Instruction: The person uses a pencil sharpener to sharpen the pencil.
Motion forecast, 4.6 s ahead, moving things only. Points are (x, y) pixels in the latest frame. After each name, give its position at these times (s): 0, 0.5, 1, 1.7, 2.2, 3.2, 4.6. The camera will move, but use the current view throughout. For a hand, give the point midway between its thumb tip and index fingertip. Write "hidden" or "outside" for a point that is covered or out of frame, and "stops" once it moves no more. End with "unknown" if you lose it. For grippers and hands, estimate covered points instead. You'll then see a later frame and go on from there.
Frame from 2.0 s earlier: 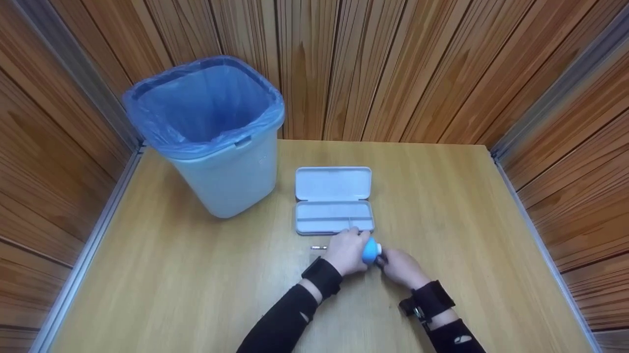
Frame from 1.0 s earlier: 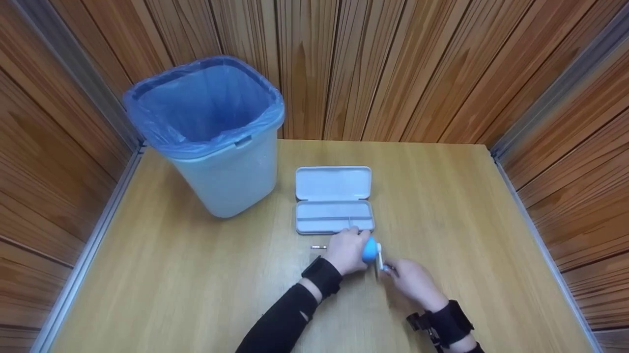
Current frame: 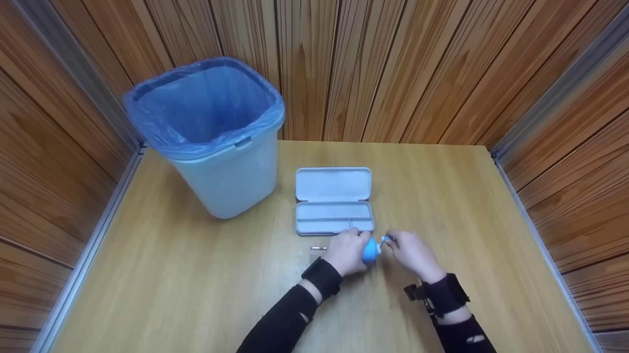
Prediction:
blue hand-crank pencil sharpener: (368, 252) (368, 252) (368, 251) (368, 252) (369, 252) (359, 252) (354, 250)
thin dark pencil: (322, 248) (322, 248) (322, 248) (322, 248) (322, 248) (339, 247) (335, 249)
left hand: (371, 253) (372, 252) (371, 253) (371, 253) (371, 253) (335, 247) (322, 255)
right hand: (391, 243) (386, 235) (384, 244) (387, 262) (382, 258) (363, 239) (346, 248)

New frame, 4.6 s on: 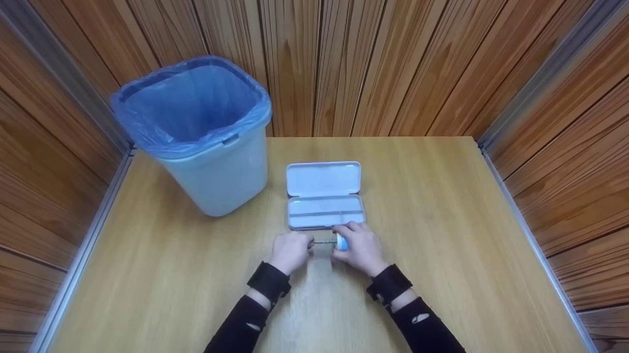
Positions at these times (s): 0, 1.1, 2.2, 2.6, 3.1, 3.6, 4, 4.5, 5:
thin dark pencil: (326, 242) (305, 239) (295, 204) (316, 204) (320, 207) stops
left hand: (314, 248) (290, 247) (285, 209) (308, 201) (311, 205) (323, 223) (343, 249) (348, 248) (322, 248)
right hand: (337, 240) (339, 240) (337, 240) (337, 241) (338, 243) (349, 242) stops

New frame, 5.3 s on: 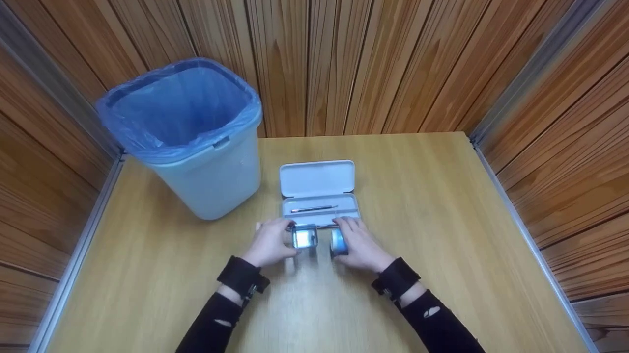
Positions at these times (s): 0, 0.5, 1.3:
translucent gray shavings drawer: (305, 237) (327, 237) hidden
left hand: (303, 239) (324, 236) unknown

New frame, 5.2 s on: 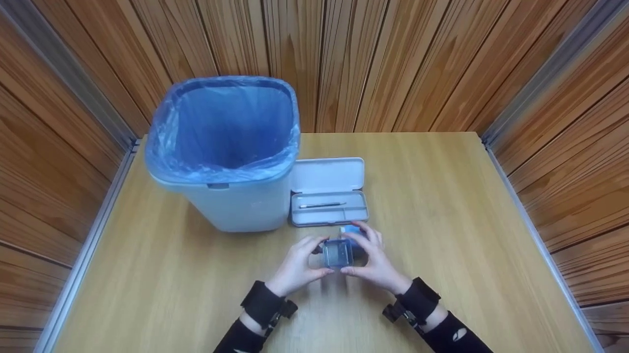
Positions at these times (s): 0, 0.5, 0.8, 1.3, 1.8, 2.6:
translucent gray shavings drawer: (337, 253) (324, 245) (330, 242) (334, 241) (341, 242) hidden
left hand: (333, 252) (322, 245) (329, 244) (340, 243) (354, 246) unknown
right hand: (347, 251) (355, 239) stops

